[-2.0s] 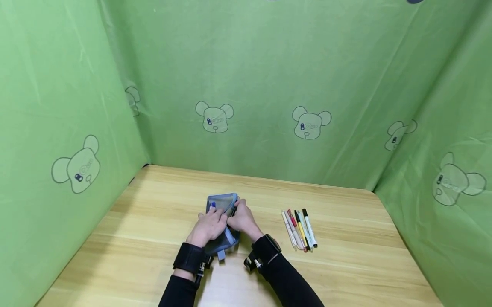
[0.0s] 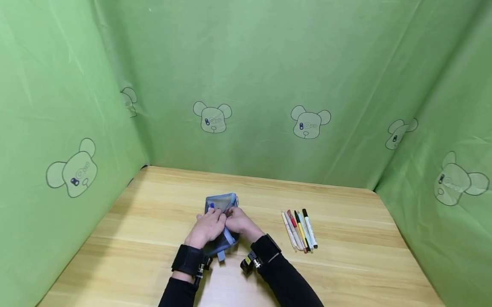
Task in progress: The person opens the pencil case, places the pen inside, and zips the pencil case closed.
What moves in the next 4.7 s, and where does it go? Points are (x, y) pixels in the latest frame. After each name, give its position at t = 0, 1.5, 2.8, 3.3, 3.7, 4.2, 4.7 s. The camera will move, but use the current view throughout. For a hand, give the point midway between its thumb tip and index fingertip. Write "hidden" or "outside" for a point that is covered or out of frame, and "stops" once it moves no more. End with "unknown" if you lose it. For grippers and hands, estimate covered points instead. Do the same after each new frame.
right hand: (227, 220) (225, 221) (241, 210) (259, 202) (274, 201) (289, 214) (292, 223)

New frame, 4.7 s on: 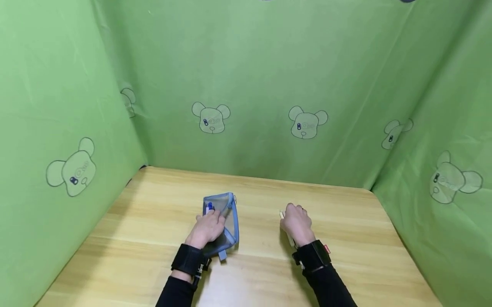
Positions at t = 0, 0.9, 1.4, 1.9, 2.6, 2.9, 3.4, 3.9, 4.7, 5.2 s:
cream white pen: (287, 229) (284, 227) (287, 228) (286, 228) (286, 227) (283, 222) (274, 211) (260, 203) (241, 207) (231, 211)
right hand: (290, 222) (288, 224) (289, 224) (288, 225) (287, 223) (285, 217) (276, 207) (264, 197) (244, 198) (235, 201)

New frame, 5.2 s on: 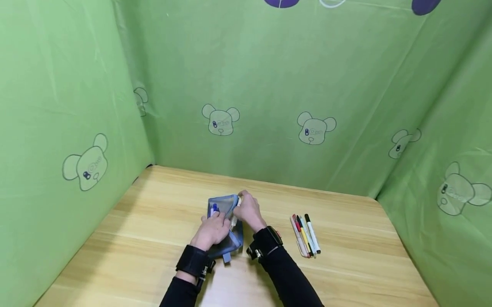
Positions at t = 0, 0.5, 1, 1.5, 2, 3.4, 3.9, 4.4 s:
right hand: (241, 203) (237, 207) (239, 211) (237, 215) (233, 218) (232, 226) (233, 225) unknown

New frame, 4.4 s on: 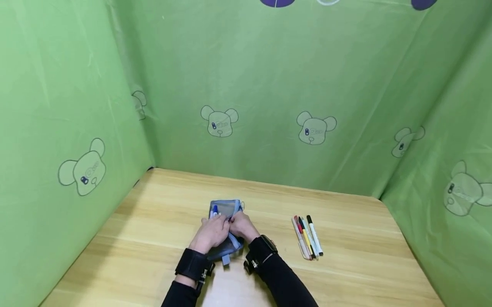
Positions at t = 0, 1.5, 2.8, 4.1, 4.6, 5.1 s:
slim white pen: (298, 238) hidden (296, 237) (292, 224) (284, 215) (276, 210)

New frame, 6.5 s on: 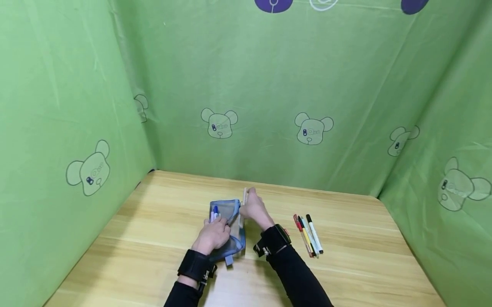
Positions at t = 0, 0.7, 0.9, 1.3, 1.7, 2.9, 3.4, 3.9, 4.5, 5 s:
slim white pen: (244, 208) (237, 215) (236, 217) (234, 218) (234, 220) hidden hidden hidden hidden hidden
right hand: (248, 202) (244, 208) (242, 209) (240, 214) (239, 217) (234, 229) (233, 228) (236, 230) stops

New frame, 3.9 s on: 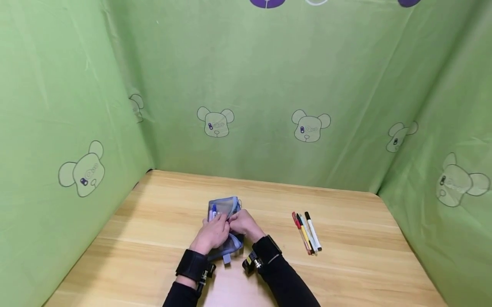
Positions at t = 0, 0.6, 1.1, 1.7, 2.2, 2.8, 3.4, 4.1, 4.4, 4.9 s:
right hand: (233, 228) (233, 229) (232, 231) (237, 221) (252, 213) (274, 209) (291, 211) (300, 219) (303, 222) (304, 226)

